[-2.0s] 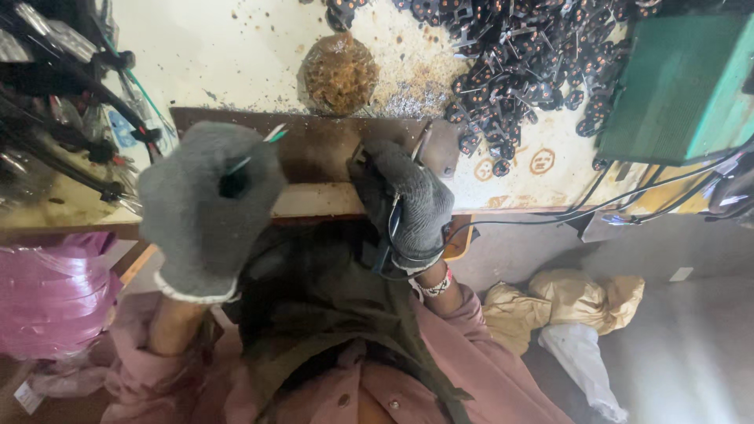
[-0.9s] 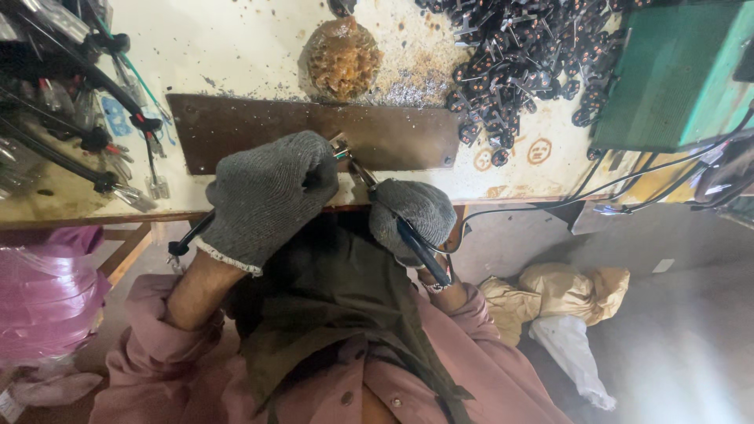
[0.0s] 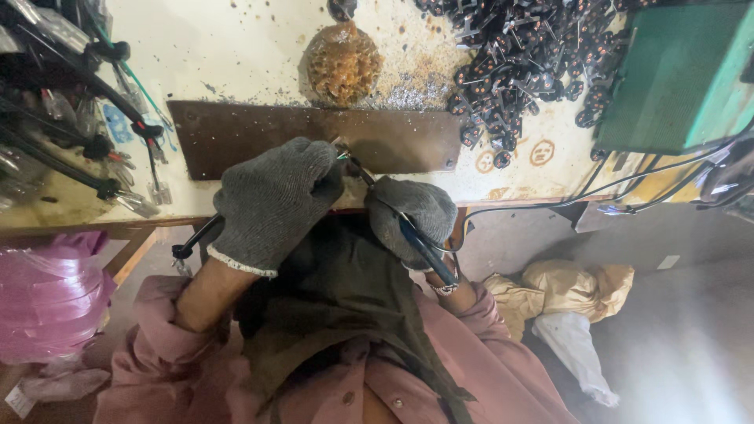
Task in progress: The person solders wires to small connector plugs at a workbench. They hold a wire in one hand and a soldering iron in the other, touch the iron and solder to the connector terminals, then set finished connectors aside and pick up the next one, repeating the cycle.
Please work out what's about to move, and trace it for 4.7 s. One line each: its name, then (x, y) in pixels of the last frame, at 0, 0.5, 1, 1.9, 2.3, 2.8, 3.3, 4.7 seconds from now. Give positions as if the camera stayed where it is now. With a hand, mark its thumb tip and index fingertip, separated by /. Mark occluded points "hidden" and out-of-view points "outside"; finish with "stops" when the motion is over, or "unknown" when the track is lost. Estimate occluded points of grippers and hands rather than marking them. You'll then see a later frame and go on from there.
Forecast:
soldering iron with blue handle: (406, 226) (391, 228) (425, 209) (401, 186) (369, 243) (403, 229) (411, 203) (419, 207)
black cable with colored wires: (257, 200) (257, 201) (257, 199) (263, 198) (283, 204) (291, 201) (299, 206) (265, 128)
small round black connector: (343, 152) (343, 152) (341, 152) (343, 151) (343, 149) (337, 155) (341, 163) (264, 33)
left hand: (337, 172)/(328, 163) (338, 179)/(329, 165) (337, 175)/(330, 160) (344, 174)/(328, 171) (340, 160)/(325, 167) (328, 199)/(334, 177) (335, 199)/(336, 188) (322, 70)/(307, 62)
right hand: (373, 212)/(376, 191) (363, 201)/(374, 194) (417, 195)/(415, 170) (364, 168)/(391, 154) (355, 223)/(357, 209) (365, 199)/(364, 188) (359, 187)/(383, 168) (376, 179)/(376, 163)

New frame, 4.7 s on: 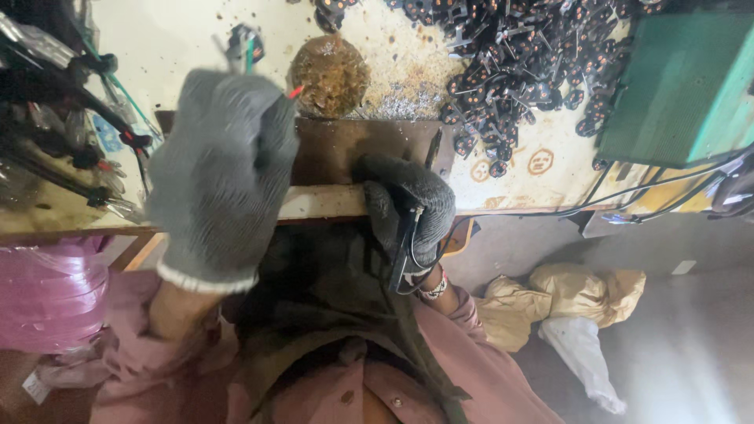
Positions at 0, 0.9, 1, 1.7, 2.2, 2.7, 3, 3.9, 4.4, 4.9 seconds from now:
soldering iron with blue handle: (413, 214) (384, 211) (385, 212) (399, 235) (380, 242) (384, 241) (377, 243) (413, 232) (482, 190) (409, 217)
black cable with colored wires: (247, 141) (286, 219) (269, 213) (254, 206) (255, 209) (254, 209) (255, 210) (256, 210) (235, 211) (235, 211)
small round black connector: (244, 47) (336, 166) (340, 166) (337, 168) (339, 168) (337, 166) (337, 169) (338, 170) (304, 164) (307, 163)
left hand: (305, 83)/(288, 75) (327, 204)/(326, 187) (321, 196)/(324, 175) (324, 181)/(320, 173) (332, 183)/(324, 179) (331, 183)/(324, 176) (331, 192)/(328, 178) (327, 192)/(324, 176) (297, 180)/(293, 177) (298, 181)/(291, 174)
right hand: (371, 186)/(370, 170) (360, 186)/(359, 168) (353, 185)/(355, 164) (373, 222)/(377, 206) (365, 236)/(361, 213) (362, 232)/(367, 213) (360, 237)/(362, 218) (387, 222)/(395, 205) (439, 142)/(454, 125) (385, 193)/(384, 170)

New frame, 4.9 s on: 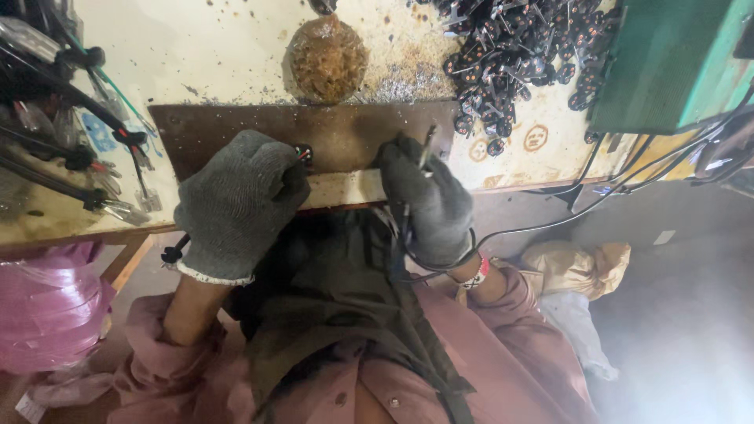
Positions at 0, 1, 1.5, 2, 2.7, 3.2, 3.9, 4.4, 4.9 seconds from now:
soldering iron with blue handle: (410, 200) (421, 185) (417, 182) (418, 175) (408, 174) (401, 231) (368, 234) (461, 205) (395, 194)
black cable with colored wires: hidden hidden hidden hidden hidden (320, 148) (167, 127) (327, 217) (268, 214)
left hand: (295, 171)/(289, 165) (272, 223)/(274, 178) (188, 88)/(106, 52) outside outside (287, 149)/(323, 116) (144, 149)/(191, 109) (336, 212)/(344, 197) (303, 197)/(301, 178)
right hand: (384, 178)/(383, 154) (388, 152)/(417, 130) (382, 147)/(389, 131) (385, 140)/(390, 123) (380, 145)/(389, 123) (360, 170)/(361, 141) (318, 219)/(337, 198) (414, 159)/(439, 148) (369, 163)/(374, 155)

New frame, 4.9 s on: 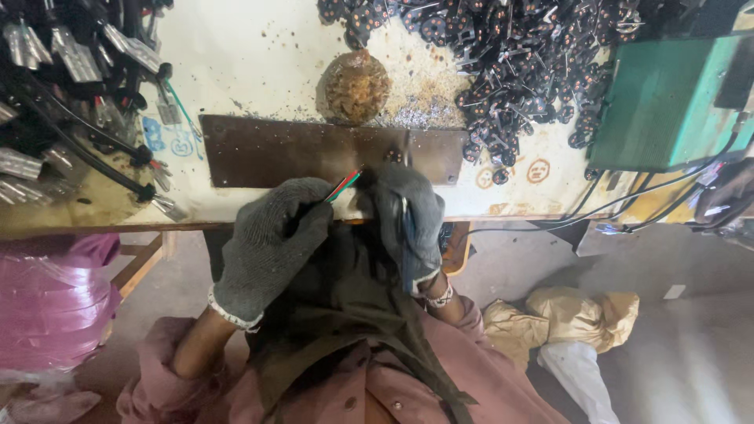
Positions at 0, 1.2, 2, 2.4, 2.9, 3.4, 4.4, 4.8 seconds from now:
soldering iron with blue handle: (406, 214) (422, 226) (414, 207) (390, 212) (411, 242) (395, 245) (400, 236) (407, 230)
black cable with colored wires: (289, 224) (287, 241) (266, 166) (279, 215) stops
small round black connector: (394, 157) (394, 157) (390, 163) (355, 175) (351, 169) stops
left hand: (322, 211)/(322, 193) (331, 232)/(331, 216) (339, 116)/(323, 119) (333, 190)/(328, 179) (338, 190)/(329, 182) (346, 192)/(339, 181) (345, 194)/(339, 179) (345, 189)/(341, 173)
right hand: (384, 185)/(390, 177) (363, 226)/(403, 186) (373, 173)/(403, 162) (364, 189)/(378, 174) (387, 228)/(392, 210) (367, 233)/(378, 215) (369, 224)/(381, 207) (376, 223)/(382, 209)

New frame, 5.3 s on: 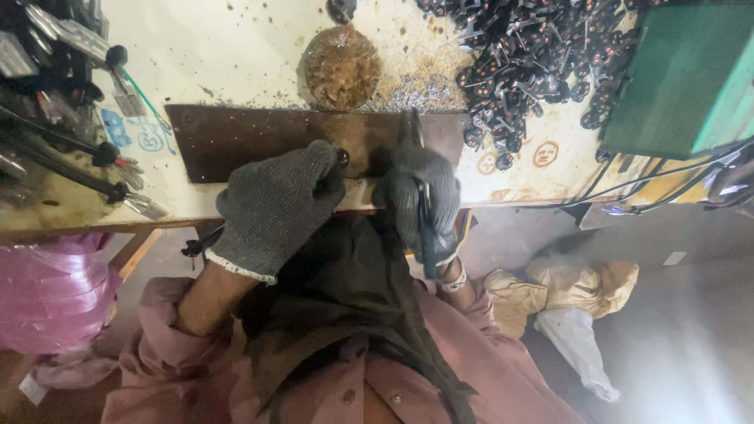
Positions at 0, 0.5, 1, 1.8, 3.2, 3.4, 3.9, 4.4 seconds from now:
soldering iron with blue handle: (424, 198) (403, 223) (413, 202) (424, 204) (390, 202) (393, 201) (392, 200) (404, 229)
black cable with colored wires: (266, 203) (272, 204) (286, 205) (298, 204) (283, 203) (273, 201) (257, 202) (258, 200)
left hand: (339, 171)/(324, 172) (337, 156)/(320, 170) (331, 199)/(331, 179) (339, 189)/(339, 184) (335, 194)/(330, 180) (336, 183)/(333, 166) (332, 170)/(325, 165) (334, 166)/(328, 164)
right hand: (395, 201)/(398, 184) (348, 210)/(350, 195) (356, 193)/(365, 172) (364, 186)/(376, 173) (360, 181)/(366, 160) (350, 187)/(364, 160) (353, 184)/(367, 162) (378, 217)/(385, 195)

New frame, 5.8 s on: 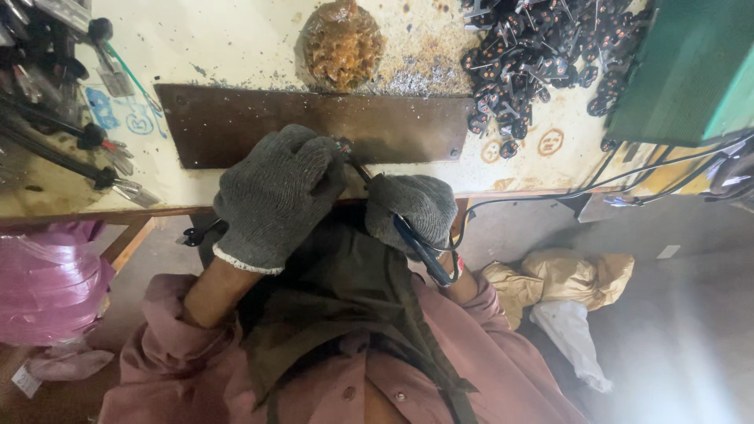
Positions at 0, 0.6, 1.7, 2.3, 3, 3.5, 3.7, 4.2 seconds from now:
soldering iron with blue handle: (401, 224) (424, 198) (408, 227) (399, 226) (410, 217) (412, 215) (414, 215) (493, 244)
black cable with colored wires: (265, 194) (263, 194) (262, 193) (266, 194) (267, 196) (268, 194) (269, 195) (237, 193)
small round black connector: (343, 147) (344, 148) (343, 147) (343, 146) (343, 146) (342, 149) (341, 149) (302, 147)
left hand: (336, 165)/(333, 151) (335, 167)/(332, 152) (336, 166)/(328, 153) (337, 162)/(330, 152) (338, 170)/(335, 152) (335, 175)/(334, 157) (334, 174)/(333, 155) (302, 157)/(300, 156)
right hand: (371, 201)/(377, 188) (376, 189)/(387, 164) (380, 219)/(385, 196) (367, 210)/(377, 193) (379, 204)/(392, 181) (372, 208)/(386, 174) (371, 209)/(384, 170) (466, 225)/(455, 188)

